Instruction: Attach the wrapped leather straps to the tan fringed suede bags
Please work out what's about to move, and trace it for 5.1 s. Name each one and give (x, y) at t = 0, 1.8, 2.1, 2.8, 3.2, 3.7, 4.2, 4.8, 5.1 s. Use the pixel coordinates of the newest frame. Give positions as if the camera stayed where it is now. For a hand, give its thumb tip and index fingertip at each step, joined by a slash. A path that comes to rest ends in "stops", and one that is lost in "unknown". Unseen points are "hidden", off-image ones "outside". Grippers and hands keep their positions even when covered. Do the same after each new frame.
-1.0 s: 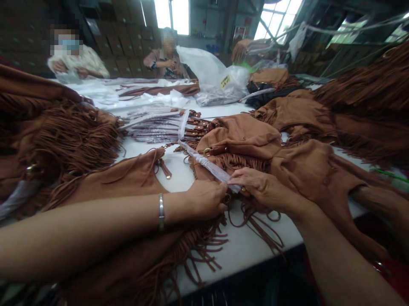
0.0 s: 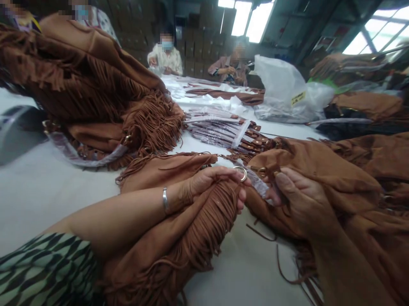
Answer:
tan fringed suede bag: (176, 225) (184, 221) (185, 223) (184, 222) (185, 219) (187, 219) (185, 216) (186, 220) (186, 223)
plastic-wrapped leather strap: (259, 184) hidden (249, 172) (249, 172) (249, 171) (250, 172) (249, 173) (252, 173) (252, 176)
left hand: (234, 172)/(251, 186) (242, 174)/(250, 198) (245, 178)/(249, 191) (244, 182)/(250, 194) (240, 174)/(247, 194) (240, 179)/(244, 187) (240, 177)/(245, 192) (235, 179)/(242, 201) (234, 181)/(247, 209)

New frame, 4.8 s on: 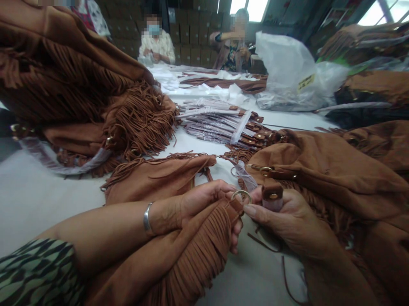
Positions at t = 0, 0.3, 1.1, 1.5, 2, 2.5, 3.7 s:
tan fringed suede bag: (169, 247) (169, 251) (169, 248) (166, 250) (161, 253) (158, 255) (162, 255)
plastic-wrapped leather strap: (252, 184) (253, 186) (248, 178) (249, 182) (246, 181) (249, 184) (264, 189)
left hand: (232, 188)/(240, 217) (231, 191)/(246, 229) (234, 187)/(245, 210) (234, 194)/(238, 212) (234, 201)/(236, 215) (238, 210)/(238, 226) (248, 201)/(244, 227)
right hand: (248, 211)/(247, 213) (246, 208)/(248, 214) (262, 188)/(250, 199) (259, 187)/(258, 205) (255, 194)/(260, 214) (257, 207)/(253, 216) (262, 222)/(255, 228)

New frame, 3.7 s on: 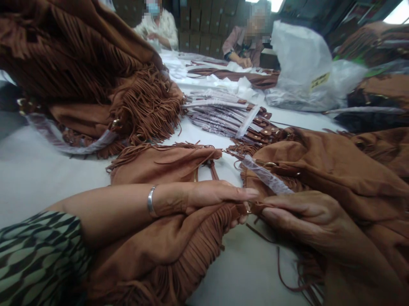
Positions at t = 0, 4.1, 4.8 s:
tan fringed suede bag: (166, 234) (19, 7) (19, 7)
tan fringed suede bag: hidden (340, 172) (172, 197)
left hand: (253, 191)/(247, 215) (261, 128)/(280, 122) outside

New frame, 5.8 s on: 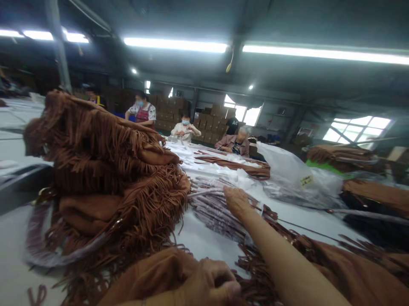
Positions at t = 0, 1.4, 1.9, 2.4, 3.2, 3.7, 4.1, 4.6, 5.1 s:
tan fringed suede bag: (160, 281) outside outside outside outside outside outside outside outside
plastic-wrapped leather strap: (211, 192) outside outside outside outside outside outside hidden outside
left hand: (242, 282)/(236, 288) outside (224, 288)/(231, 284) (241, 283)/(240, 271) (237, 299)/(232, 292) (242, 292)/(231, 282) outside/(245, 295) outside/(251, 301) outside
right hand: (224, 198)/(225, 192) (255, 305)/(245, 296) outside outside outside outside outside outside outside

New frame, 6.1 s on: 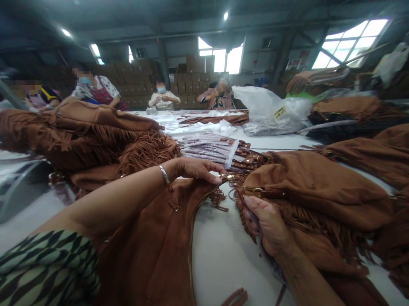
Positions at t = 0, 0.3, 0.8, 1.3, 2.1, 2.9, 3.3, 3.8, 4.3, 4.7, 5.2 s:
tan fringed suede bag: (153, 247) (150, 256) (163, 251) (157, 249) (156, 255) (150, 257) (149, 256) (151, 259) (158, 252) (164, 264) (159, 277)
plastic-wrapped leather strap: (262, 242) (268, 248) (249, 242) (246, 244) (250, 243) (255, 250) (251, 248) (254, 249) (260, 253) (264, 248) (249, 243)
left hand: (220, 184)/(224, 180) (225, 202)/(219, 190) (233, 210)/(224, 198) (229, 203)/(221, 197) (231, 213)/(226, 207) (228, 223)/(221, 219) (226, 224)/(231, 220) (228, 230)/(229, 222) (228, 216)/(238, 204) (223, 185)/(222, 183) (244, 234)/(239, 233)
right hand: (243, 196)/(242, 206) (258, 195)/(254, 204) (233, 198)/(233, 207) (229, 200)/(234, 203) (238, 192)/(234, 204) (232, 203)/(244, 216) (231, 208)/(241, 221) (234, 219)/(243, 236) (232, 208)/(237, 225) (283, 226)/(275, 227) (280, 280)/(252, 263)

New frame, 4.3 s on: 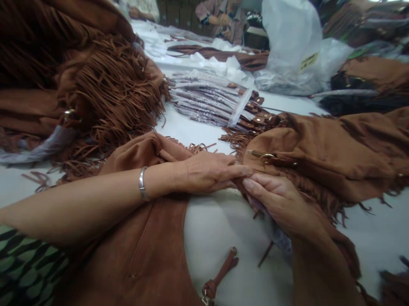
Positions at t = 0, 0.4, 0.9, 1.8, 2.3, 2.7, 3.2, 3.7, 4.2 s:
tan fringed suede bag: (141, 238) (152, 228) (144, 266) (144, 266) (144, 266) (144, 266) (144, 266) (144, 266) (159, 281)
plastic-wrapped leather strap: (276, 231) (258, 209) (253, 212) (294, 185) (235, 138) (237, 143) (256, 164) (279, 193) (276, 197)
left hand: (235, 183)/(249, 170) (228, 144)/(224, 141) (253, 205)/(242, 201) (357, 251)/(293, 219) (246, 101)/(223, 118) (257, 148)/(241, 153) (262, 192)/(251, 193) (248, 224)/(238, 222) (245, 284)/(239, 269)
right hand: (245, 177)/(245, 194) (303, 201)/(288, 199) (275, 242)/(250, 227) (290, 216)/(274, 207) (239, 170)/(238, 169) (236, 173)/(236, 179) (332, 157)/(298, 133) (286, 173)/(282, 187) (280, 177)/(273, 192)

